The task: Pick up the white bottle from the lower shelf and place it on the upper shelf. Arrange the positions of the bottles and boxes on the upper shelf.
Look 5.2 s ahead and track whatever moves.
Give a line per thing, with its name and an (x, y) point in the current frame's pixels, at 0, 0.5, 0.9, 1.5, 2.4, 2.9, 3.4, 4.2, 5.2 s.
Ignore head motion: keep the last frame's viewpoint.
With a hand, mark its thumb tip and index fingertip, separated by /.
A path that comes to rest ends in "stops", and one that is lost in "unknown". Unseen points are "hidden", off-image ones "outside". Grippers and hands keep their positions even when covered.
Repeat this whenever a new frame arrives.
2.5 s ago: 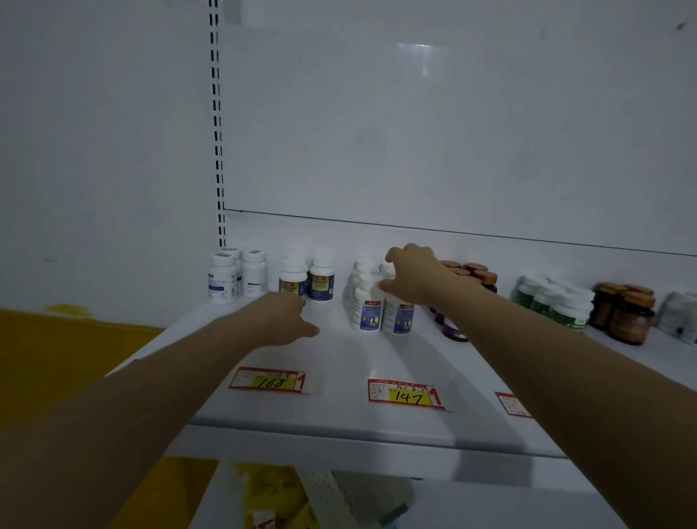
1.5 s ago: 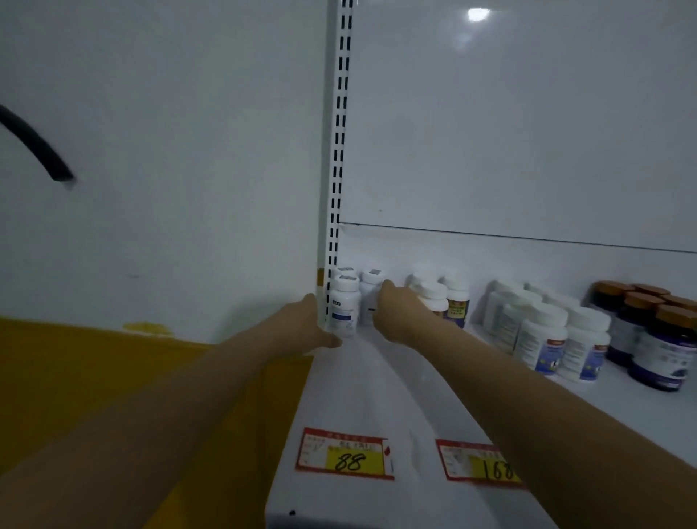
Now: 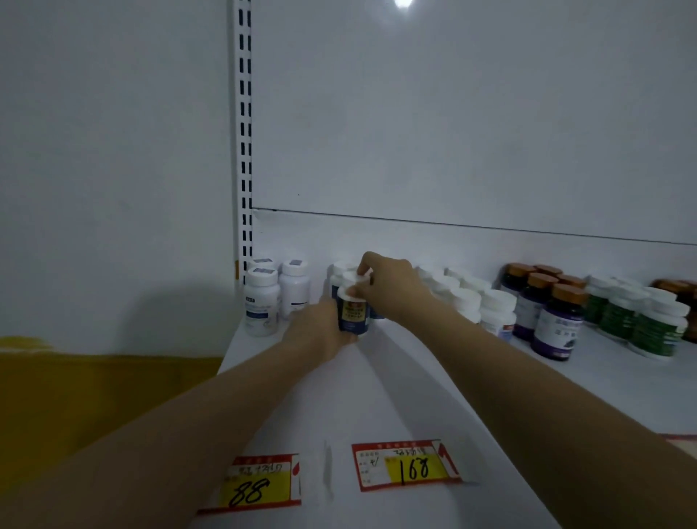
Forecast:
left hand: (359, 333)/(347, 309) (355, 304)/(340, 284) (492, 360)/(451, 317) (474, 357)/(445, 327) (591, 373)/(536, 329) (597, 372)/(542, 325) (581, 362)/(519, 320) (690, 369)/(627, 325) outside
right hand: (347, 285)/(360, 273) (430, 236)/(430, 219) (517, 346)/(519, 326) (492, 345)/(495, 333) (622, 366)/(605, 349) (599, 346)/(578, 324) (617, 324)/(597, 304) (681, 351)/(648, 314) outside

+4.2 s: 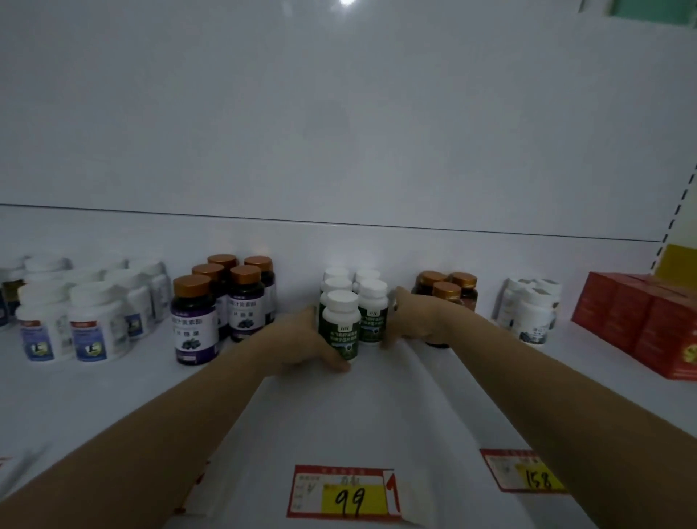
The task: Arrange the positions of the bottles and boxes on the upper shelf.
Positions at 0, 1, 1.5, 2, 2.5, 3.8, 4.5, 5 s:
left hand: (349, 375)/(337, 323) (433, 326)/(416, 247) (447, 345)/(421, 328) (452, 351)/(425, 340) (573, 357)/(529, 328) (553, 339)/(517, 327) (679, 386)/(608, 329) (614, 351)/(589, 337)
right hand: (380, 353)/(391, 310) (473, 271)/(471, 249) (487, 339)/(477, 323) (507, 330)/(501, 325) (621, 335)/(610, 325) (570, 327)/(563, 312) outside (670, 323)/(650, 316)

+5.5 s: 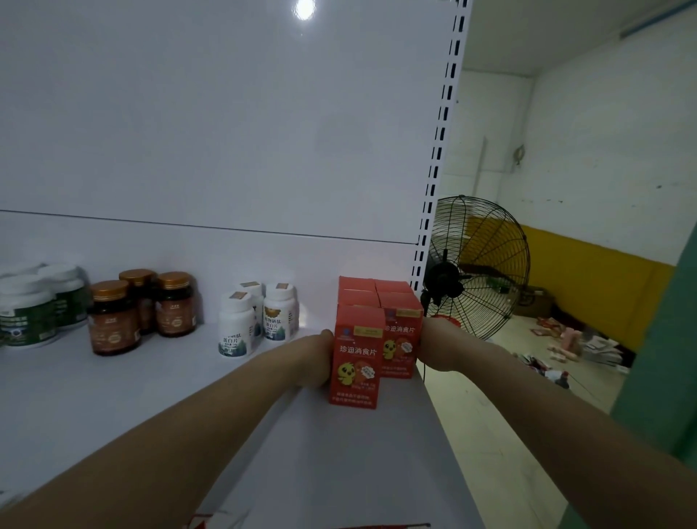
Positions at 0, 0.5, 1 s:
left hand: (332, 365)/(333, 347) (317, 382)/(314, 366) (370, 392)/(364, 377)
right hand: (420, 337)/(413, 337) (431, 347)/(417, 337) (393, 382)/(385, 370)

